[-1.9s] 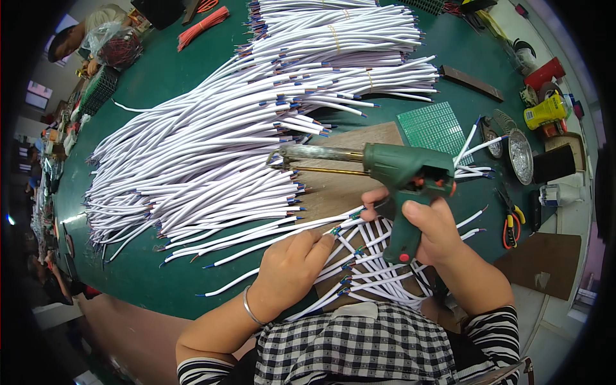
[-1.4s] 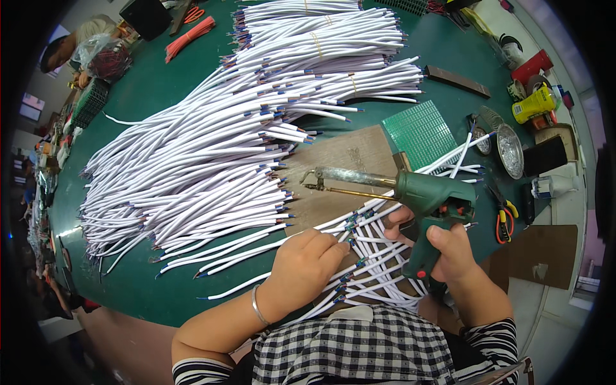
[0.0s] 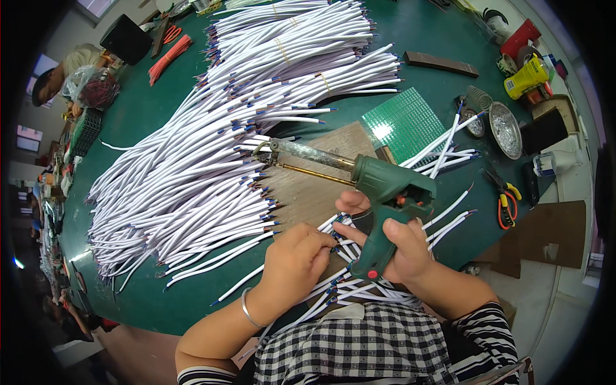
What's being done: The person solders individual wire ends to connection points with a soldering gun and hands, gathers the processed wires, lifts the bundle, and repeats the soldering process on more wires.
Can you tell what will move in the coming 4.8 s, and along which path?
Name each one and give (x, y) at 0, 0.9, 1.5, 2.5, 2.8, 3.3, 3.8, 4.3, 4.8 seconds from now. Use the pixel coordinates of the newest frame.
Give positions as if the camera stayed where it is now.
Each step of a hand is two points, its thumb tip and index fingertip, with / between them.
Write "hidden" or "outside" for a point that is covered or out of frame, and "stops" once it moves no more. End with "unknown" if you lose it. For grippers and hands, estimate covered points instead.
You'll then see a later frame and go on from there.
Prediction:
green soldering gun: (379, 183) (448, 271) (425, 277) (419, 275) (434, 275) (442, 267) (456, 247) (391, 172) (386, 175)
right hand: (390, 220)/(364, 181) (428, 299)/(429, 262) (417, 297)/(415, 285) (415, 293)/(418, 273) (421, 294)/(421, 274) (426, 290)/(424, 275) (443, 276)/(430, 246) (400, 211)/(376, 174) (393, 216)/(375, 170)

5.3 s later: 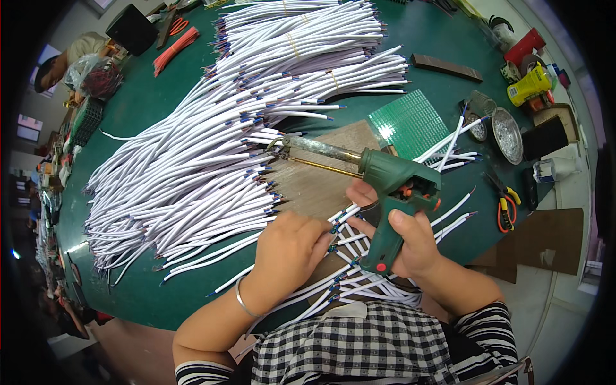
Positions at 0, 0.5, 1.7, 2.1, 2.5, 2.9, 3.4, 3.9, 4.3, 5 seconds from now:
green soldering gun: (385, 174) (448, 178) (429, 289) (427, 286) (428, 286) (428, 285) (437, 293) (432, 288) stops
left hand: (326, 239)/(326, 229) (330, 234)/(338, 227) (333, 235)/(344, 226) (334, 235)/(344, 225) unknown
right hand: (389, 213)/(374, 173) (451, 209)/(430, 176) (413, 301)/(417, 286) (413, 296)/(415, 286) (415, 302)/(417, 284) (413, 301)/(416, 284) (416, 304)/(420, 287) (413, 308)/(429, 278) (414, 303)/(428, 275) (411, 300)/(425, 275)

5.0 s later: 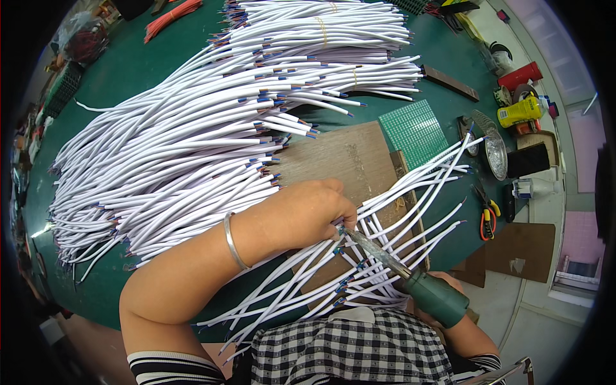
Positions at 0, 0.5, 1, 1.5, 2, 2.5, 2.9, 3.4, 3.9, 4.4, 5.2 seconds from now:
green soldering gun: (424, 288) (420, 285) (421, 286) (426, 286) (434, 288) (480, 245) (474, 241) (467, 219) (443, 202) (436, 176) (445, 190)
left hand: (334, 235)/(346, 226) (336, 236)/(346, 227) (335, 235)/(345, 227) (334, 235)/(344, 227) (334, 235)/(344, 227) (331, 237)/(343, 229) (328, 238)/(342, 229) (327, 249)/(327, 231) (327, 250)/(328, 246) (335, 267)/(345, 264) (326, 243)/(328, 226)
right hand: (404, 301)/(419, 277) (404, 302)/(416, 278) (406, 304)/(415, 282) (409, 303)/(411, 286) (419, 303)/(420, 288) (470, 270)/(457, 234) (463, 265)/(457, 226) (467, 247)/(449, 216) (452, 237)/(420, 209) (444, 206)/(413, 187) (460, 226)/(423, 198)

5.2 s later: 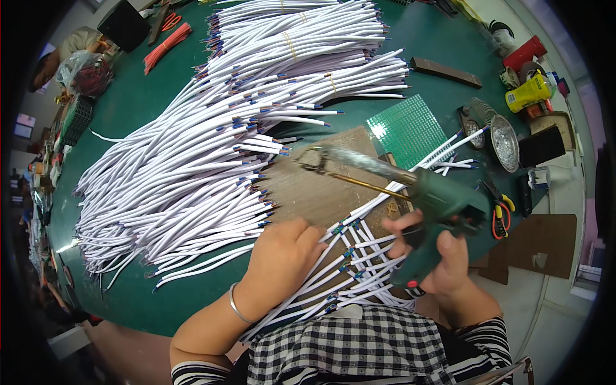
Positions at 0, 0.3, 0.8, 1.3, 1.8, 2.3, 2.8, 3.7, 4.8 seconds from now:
green soldering gun: (433, 194) (409, 185) (409, 189) (393, 194) (389, 197) (450, 271) (425, 277) (417, 274) (438, 196)
left hand: (321, 250)/(321, 235) (327, 256)/(327, 245) (335, 240)/(337, 234) (322, 249)/(329, 241) (320, 249)/(329, 237) (320, 255)/(329, 236) (320, 258)/(329, 237) (325, 255)/(324, 245) (324, 255)/(332, 241)
right hand: (448, 233)/(412, 203) (426, 225)/(387, 193) (423, 235)/(382, 193) (400, 235)/(369, 197) (394, 242)/(365, 207) (424, 289)/(424, 268) (422, 291)/(413, 288) (413, 293)/(408, 278) (451, 230)/(417, 198)

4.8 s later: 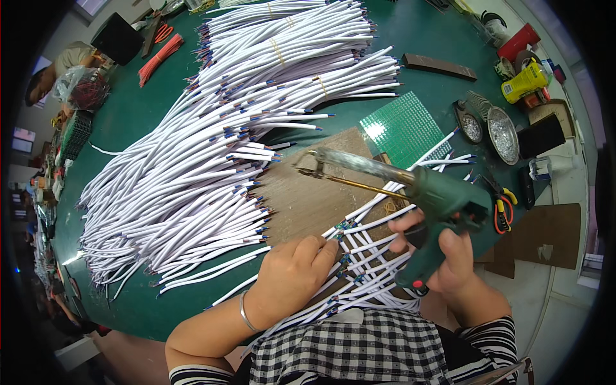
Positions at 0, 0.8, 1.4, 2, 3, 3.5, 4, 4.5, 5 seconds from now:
green soldering gun: (435, 194) (402, 179) (381, 203) (373, 202) (423, 291) (415, 287) (414, 285) (416, 284) (466, 234)
white wire with small circuit board: hidden (342, 237) (335, 239) (334, 238) (331, 240) (330, 240) (330, 240) (330, 240) hidden
left hand: (323, 259)/(330, 244) (331, 247)/(330, 241) (323, 246)/(323, 239) (319, 261)/(331, 247) stops
right hand: (449, 229)/(414, 197) (417, 218)/(377, 189) (386, 243)/(358, 211) (379, 240)/(360, 200) (416, 302)/(411, 292) (404, 308)/(408, 285) (409, 304)/(408, 287) (408, 302)/(409, 286) (460, 270)/(445, 229)

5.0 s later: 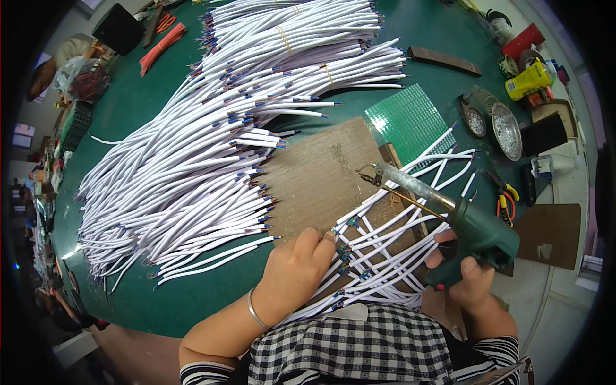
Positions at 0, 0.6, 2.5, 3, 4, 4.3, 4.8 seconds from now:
green soldering gun: (471, 227) (359, 159) (392, 174) (367, 187) (362, 187) (362, 188) (429, 278)
right hand: (465, 263)/(450, 222) (390, 199)/(350, 169) (410, 207)/(371, 182) (383, 222)/(354, 191) (378, 223)/(351, 193) (379, 225)/(352, 194) (420, 301)/(417, 281)

